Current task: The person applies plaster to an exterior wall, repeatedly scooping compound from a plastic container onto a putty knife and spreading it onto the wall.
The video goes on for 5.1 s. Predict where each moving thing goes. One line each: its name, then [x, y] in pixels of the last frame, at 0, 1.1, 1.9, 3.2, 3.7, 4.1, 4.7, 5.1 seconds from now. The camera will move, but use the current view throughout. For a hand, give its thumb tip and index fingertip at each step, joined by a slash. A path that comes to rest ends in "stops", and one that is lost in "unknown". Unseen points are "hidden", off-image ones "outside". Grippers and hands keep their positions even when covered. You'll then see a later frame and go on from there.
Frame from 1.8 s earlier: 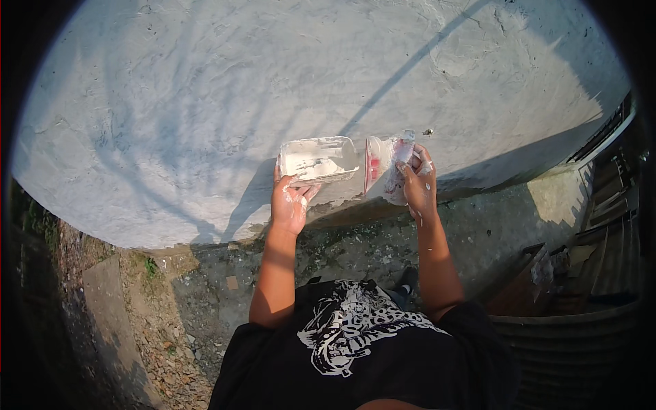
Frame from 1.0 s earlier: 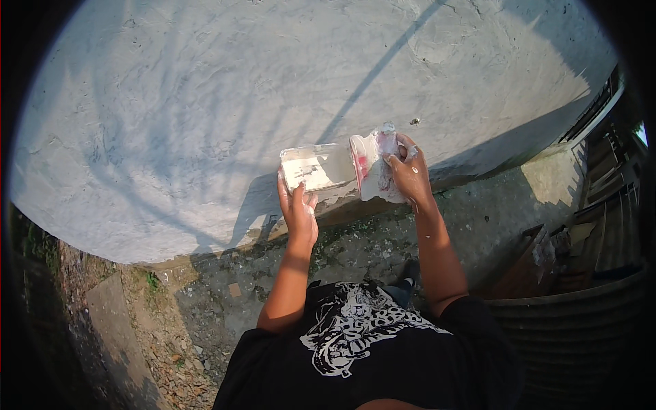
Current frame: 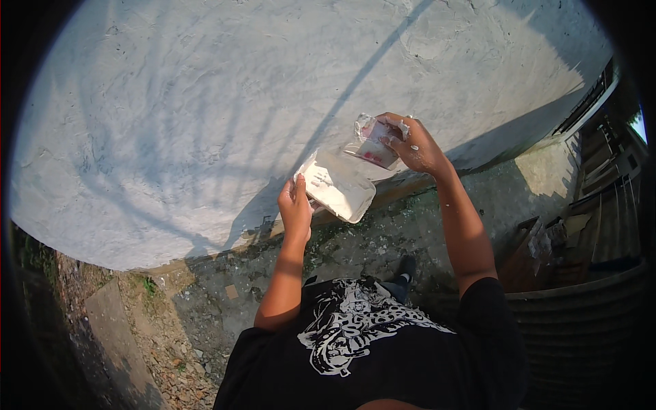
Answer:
rectangular plastic plaster container: [334, 187] [314, 188] [357, 197] [323, 229] [327, 234] [324, 234] [311, 237] [308, 236]
plaster-covered red putty knife: [376, 145] [331, 193] [390, 201] [369, 198] [378, 187] [408, 189] [414, 183] [381, 191]
left hand: [300, 176]/[306, 174] [279, 170]/[285, 172] [331, 179]/[338, 182] [305, 222]/[306, 222] [309, 226]/[310, 226] [305, 226]/[306, 225] [293, 232]/[294, 230] [291, 232]/[291, 230]
right hand: [389, 141]/[376, 123] [342, 193]/[331, 182] [395, 193]/[390, 185] [374, 206]/[377, 196] [381, 194]/[384, 186] [399, 189]/[400, 189] [407, 188]/[410, 186] [381, 195]/[382, 190]

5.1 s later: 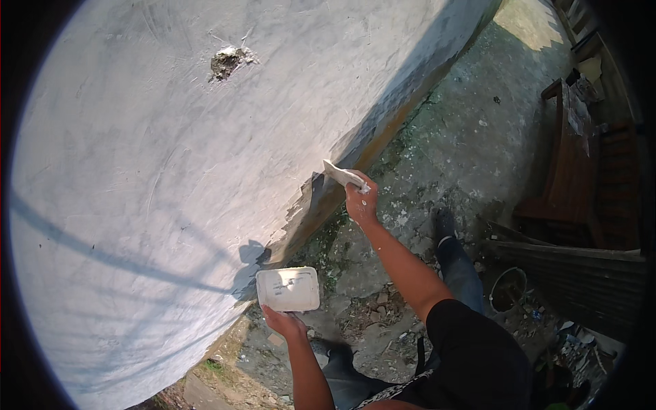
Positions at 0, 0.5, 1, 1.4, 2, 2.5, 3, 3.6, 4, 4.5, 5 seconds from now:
rectangular plastic plaster container: [288, 290] [270, 309] [265, 315] [246, 309] [197, 337] [182, 350] [167, 361] [175, 380] [174, 378] [170, 393] outside
plaster-covered red putty knife: [343, 176] [310, 213] [332, 171] [292, 227] [246, 319] [236, 295] [215, 356] [204, 396] outside outside [203, 380]
left hand: [263, 306]/[266, 295] [253, 324]/[256, 315] [245, 335]/[248, 325] [221, 338]/[226, 323] [170, 355]/[173, 333] [153, 362]/[158, 343] [136, 368]/[137, 349] [143, 383]/[144, 361] [146, 387]/[142, 366] [145, 400]/[136, 375] outside/[130, 401]
right hand: [347, 183]/[345, 174] [318, 222]/[316, 210] [328, 188]/[329, 173] [300, 242]/[297, 227] [263, 328]/[240, 314] [272, 296]/[227, 293] [203, 351]/[187, 316] [204, 403]/[193, 383] outside outside/[187, 405] [194, 379]/[192, 369]

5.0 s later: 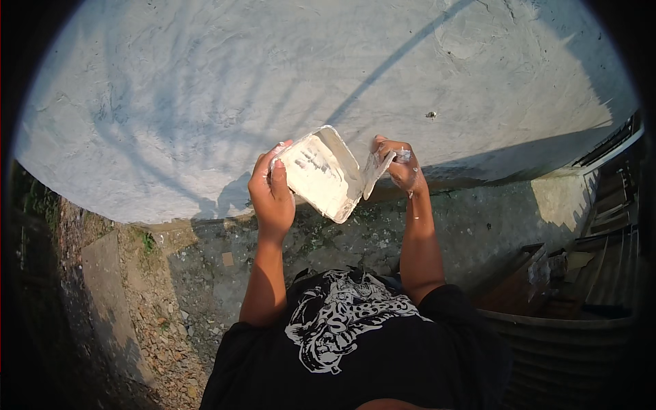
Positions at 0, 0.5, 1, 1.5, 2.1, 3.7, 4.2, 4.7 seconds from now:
rectangular plastic plaster container: [320, 174] [316, 174] [302, 178] [292, 177] [297, 157] [319, 177] [327, 180] [346, 195]
plaster-covered red putty knife: [376, 171] [364, 171] [353, 175] [337, 159] [331, 158] [369, 202] [388, 201] [398, 209]
left hand: [275, 161]/[286, 146] [272, 160]/[284, 145] [255, 166]/[266, 154] [258, 159]/[258, 153] [260, 151]/[263, 140] [286, 163]/[297, 165] [294, 167]/[302, 169] [322, 185]/[327, 183]
right hand: [381, 167]/[382, 164] [368, 162]/[368, 158] [356, 172]/[351, 169] [353, 154]/[332, 136] [337, 151]/[321, 137] [370, 190]/[364, 187] [398, 196]/[389, 188] [405, 209]/[405, 202]

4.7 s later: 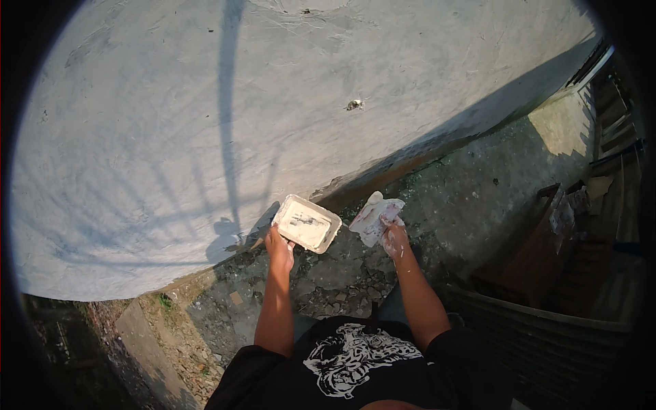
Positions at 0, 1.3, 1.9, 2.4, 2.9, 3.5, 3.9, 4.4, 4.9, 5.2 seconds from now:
rectangular plastic plaster container: [308, 223] [294, 257] [273, 261] [255, 270] [262, 273] [266, 270] [274, 266] [270, 265] [280, 264] [275, 263]
plaster-covered red putty knife: [375, 217] [371, 187] [349, 200] [334, 208] [309, 213] [321, 201] [353, 181] [375, 181] [320, 203] [355, 195]
left hand: [276, 223]/[284, 217] [269, 257]/[273, 253] [246, 260]/[250, 255] [238, 276]/[235, 271] [239, 275]/[242, 273] [245, 272]/[248, 268] [250, 268]/[255, 264] [249, 268]/[252, 264] [257, 267]/[260, 262] [252, 267]/[255, 263]
right hand: [382, 216]/[382, 205] [369, 196]/[372, 193] [341, 206]/[343, 201] [333, 217]/[335, 209] [315, 226]/[314, 215] [325, 210]/[328, 200] [348, 192]/[352, 185] [374, 188]/[377, 184] [324, 216]/[323, 205] [352, 204]/[355, 194]

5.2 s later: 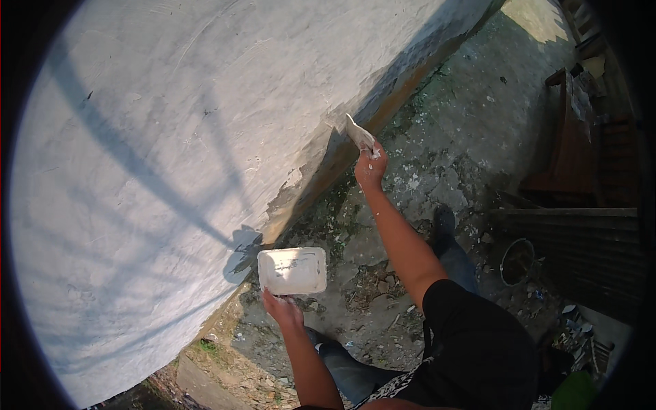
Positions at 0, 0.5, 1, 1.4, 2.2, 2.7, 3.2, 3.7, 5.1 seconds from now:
rectangular plastic plaster container: [292, 271] [284, 286] [255, 304] [272, 292] [271, 301] [270, 293] [265, 304] [277, 295] [299, 276]
plaster-covered red putty knife: [360, 135] [301, 193] [287, 202] [349, 130] [287, 181] [339, 138] [271, 228] [299, 193] [341, 152]
left hand: [264, 289]/[268, 281] [258, 300]/[261, 292] [234, 318]/[237, 308] [248, 309]/[250, 300] [249, 318]/[251, 310] [246, 313]/[249, 304] [246, 322]/[248, 314] [253, 311]/[256, 302] [274, 293]/[276, 284]
right hand: [360, 150]/[358, 135] [321, 200]/[313, 188] [291, 218]/[287, 206] [350, 142]/[353, 132] [290, 201]/[285, 184] [331, 154]/[337, 142] [289, 234]/[276, 224] [305, 205]/[301, 192] [343, 161]/[341, 150]

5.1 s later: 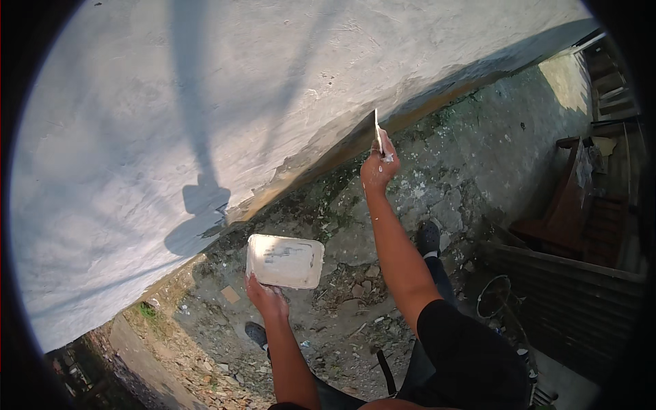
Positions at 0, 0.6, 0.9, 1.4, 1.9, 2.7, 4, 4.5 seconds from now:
rectangular plastic plaster container: [285, 261] [218, 304] [184, 315] [109, 349] [96, 378] [109, 406] hidden outside
plaster-covered red putty knife: [378, 133] [247, 226] [247, 268] outside outside [218, 342] hidden outside
left hand: [250, 275]/[254, 265] [193, 329]/[196, 318] [156, 345]/[155, 324] [79, 357]/[78, 322] unknown
right hand: [377, 144]/[379, 131] [257, 235]/[253, 224] [262, 281]/[266, 238] unknown

